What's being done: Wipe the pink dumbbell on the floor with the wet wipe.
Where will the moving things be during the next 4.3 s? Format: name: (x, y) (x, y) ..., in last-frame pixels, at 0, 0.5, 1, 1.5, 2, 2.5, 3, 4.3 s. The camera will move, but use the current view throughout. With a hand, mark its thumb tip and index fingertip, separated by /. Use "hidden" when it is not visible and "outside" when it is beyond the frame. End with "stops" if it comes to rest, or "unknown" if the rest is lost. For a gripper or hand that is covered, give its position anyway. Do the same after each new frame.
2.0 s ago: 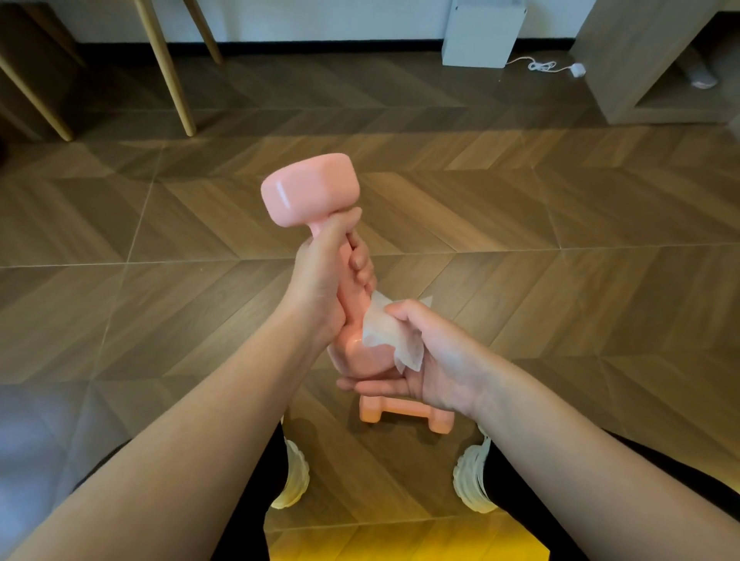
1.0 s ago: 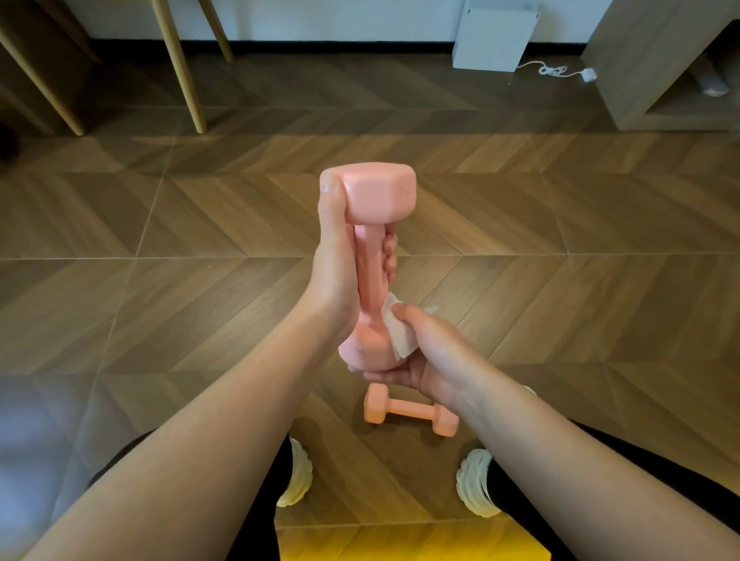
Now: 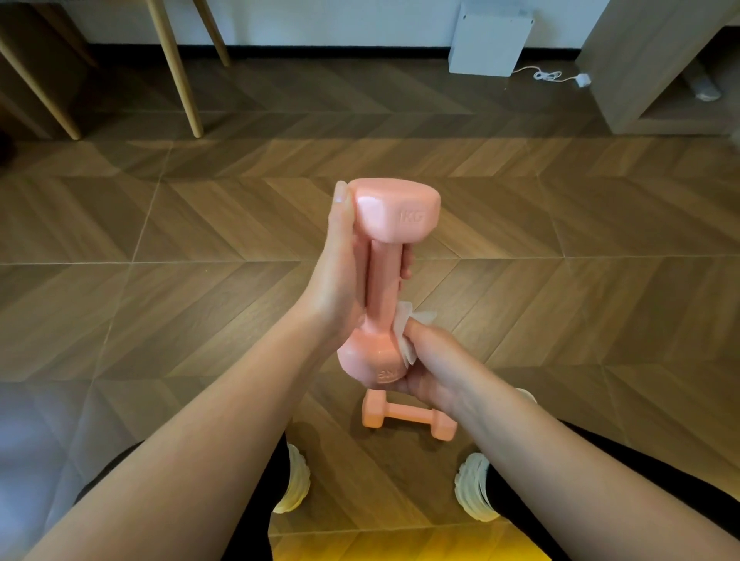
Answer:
pink dumbbell: (383, 283) (369, 281) (372, 286) (374, 280) (372, 286) (371, 282) (378, 269) (375, 282)
left hand: (345, 182)/(422, 239) (312, 180)/(398, 231) (317, 182)/(408, 241) (350, 192)/(399, 245) (325, 184)/(396, 255) (318, 181)/(403, 247) (352, 171)/(402, 247) (325, 176)/(401, 249)

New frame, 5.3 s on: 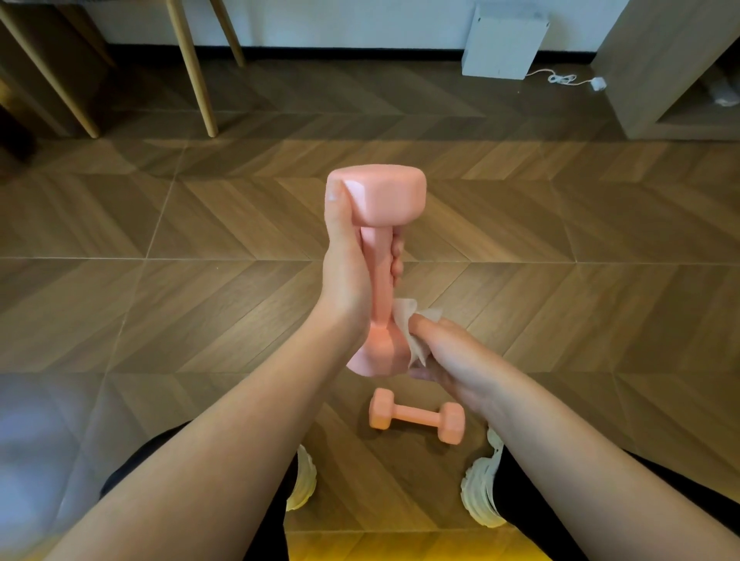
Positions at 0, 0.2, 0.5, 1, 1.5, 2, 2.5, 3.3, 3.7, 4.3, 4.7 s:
pink dumbbell: (379, 273) (385, 275) (391, 282) (388, 282) (390, 270) (384, 268) (393, 274) (396, 272) (390, 286) (388, 278) (385, 276)
left hand: (334, 182)/(404, 243) (344, 183)/(411, 252) (344, 186)/(420, 251) (339, 184)/(421, 254) (375, 185)/(413, 231) (342, 175)/(412, 221) (342, 176)/(429, 215) (396, 189)/(418, 245) (353, 184)/(423, 263) (336, 182)/(419, 251) (352, 177)/(416, 247)
right hand: (399, 319)/(387, 327) (393, 308)/(384, 330) (390, 309)/(384, 337) (388, 314)/(372, 339) (404, 310)/(398, 325) (403, 308)/(397, 328) (401, 301)/(388, 329) (395, 308)/(388, 331) (390, 321)/(374, 344) (397, 314)/(380, 329) (390, 315)/(379, 338)

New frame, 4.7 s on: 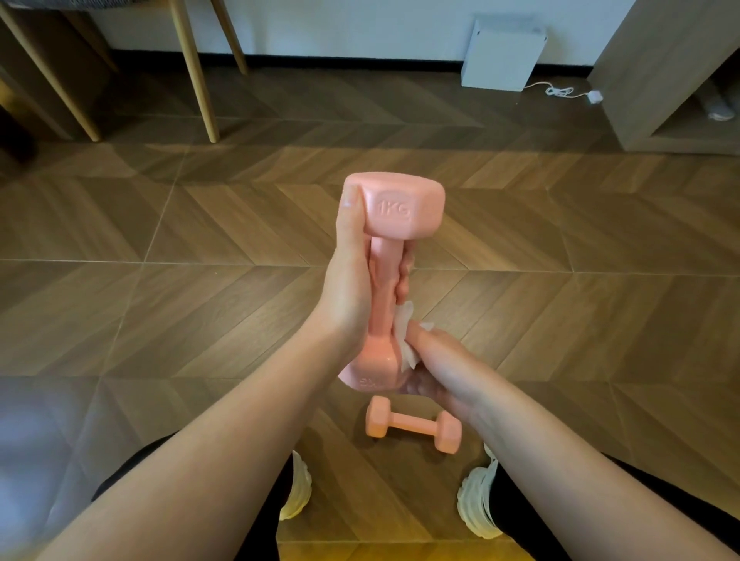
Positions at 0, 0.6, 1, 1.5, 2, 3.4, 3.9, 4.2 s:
pink dumbbell: (384, 285) (387, 297) (383, 294) (374, 290) (392, 296) (490, 246) (510, 242) (517, 255)
white wet wipe: (406, 334) (428, 320) (427, 305) (410, 333) (395, 340) (518, 234) (550, 234) (555, 240)
left hand: (353, 187)/(415, 257) (350, 197)/(416, 269) (338, 195)/(406, 260) (337, 192)/(398, 257) (370, 199)/(427, 271) (419, 253)/(435, 266) (462, 308)/(434, 220) (443, 252)/(445, 267)
right hand: (388, 323)/(377, 346) (419, 311)/(428, 307) (416, 293)/(420, 304) (398, 346)/(394, 336) (366, 346)/(366, 339) (519, 217)/(511, 202) (558, 212)/(531, 203) (557, 215)/(543, 206)

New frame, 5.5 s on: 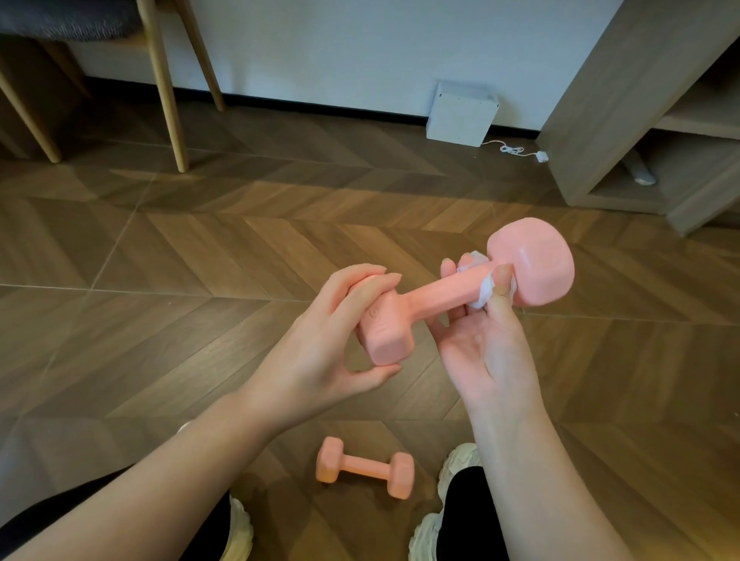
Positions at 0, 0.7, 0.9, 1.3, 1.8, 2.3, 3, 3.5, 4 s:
pink dumbbell: (451, 291) (462, 271) (456, 285) (454, 286) (445, 266) (447, 268) (454, 264) (457, 266) (450, 264)
white wet wipe: (481, 285) (430, 291) (427, 296) (416, 294) (411, 286) (419, 285) (426, 285) (429, 282) (420, 285)
left hand: (398, 362)/(394, 276) (398, 353)/(386, 256) (394, 356)/(391, 263) (348, 248)/(406, 286) (377, 268)/(381, 267) (393, 325)/(377, 267) (366, 259)/(390, 329) (390, 321)/(379, 264) (363, 276)/(385, 307)
right hand: (498, 266)/(474, 252) (414, 294)/(408, 269) (409, 294)/(395, 274) (401, 297)/(394, 272) (393, 281)/(382, 260) (404, 276)/(392, 259) (408, 279)/(394, 255) (410, 278)/(405, 254) (414, 283)/(405, 266)

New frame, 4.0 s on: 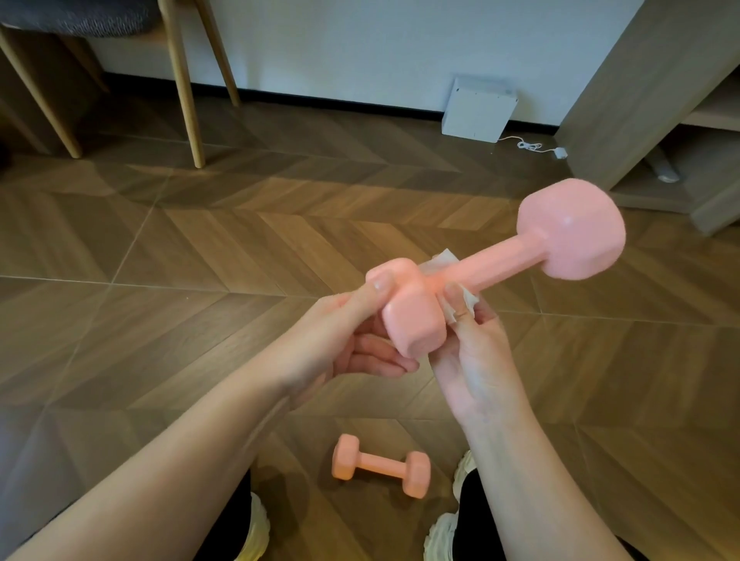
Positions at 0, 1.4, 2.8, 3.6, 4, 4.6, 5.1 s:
pink dumbbell: (486, 266) (498, 263) (473, 275) (490, 264) (491, 281) (489, 289) (472, 286)
white wet wipe: (453, 287) (453, 274) (497, 265) (459, 282) (519, 264) (499, 286) (455, 291)
left hand: (398, 277)/(414, 308) (432, 352)/(401, 258) (401, 319)/(388, 250) (402, 256)/(428, 292) (424, 356)/(398, 270) (453, 374)/(419, 267) (434, 317)/(404, 291)
right hand: (449, 285)/(436, 266) (449, 284)/(441, 263) (525, 250)/(496, 234) (462, 278)/(447, 264) (561, 248)/(514, 233) (505, 270)/(469, 265) (445, 282)/(424, 281)

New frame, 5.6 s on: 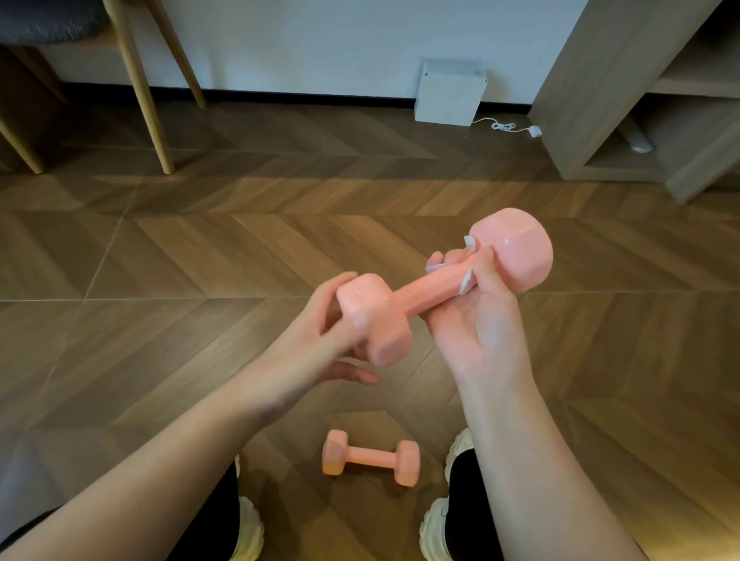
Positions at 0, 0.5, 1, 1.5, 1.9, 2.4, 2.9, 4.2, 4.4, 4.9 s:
pink dumbbell: (439, 286) (425, 278) (422, 288) (405, 288) (405, 288) (415, 288) (413, 293) (354, 325) (344, 326) (337, 345)
white wet wipe: (462, 273) (403, 285) (415, 292) (427, 286) (435, 282) (436, 287) (447, 289) (377, 343) (390, 345) (391, 352)
left hand: (388, 335)/(369, 278) (377, 349)/(382, 273) (368, 353)/(389, 291) (346, 311)/(349, 296) (344, 306)/(350, 306) (353, 352)/(368, 292) (346, 297)/(359, 302) (369, 300)/(364, 314) (359, 305)/(351, 313) (348, 328)/(337, 333)
right hand: (468, 244)/(459, 239) (400, 275)/(382, 266) (416, 263)/(388, 268) (425, 252)/(405, 254) (446, 240)/(419, 242) (447, 253)/(418, 255) (449, 245)/(434, 253) (368, 334)/(356, 353) (396, 334)/(390, 339) (393, 345)/(393, 349)

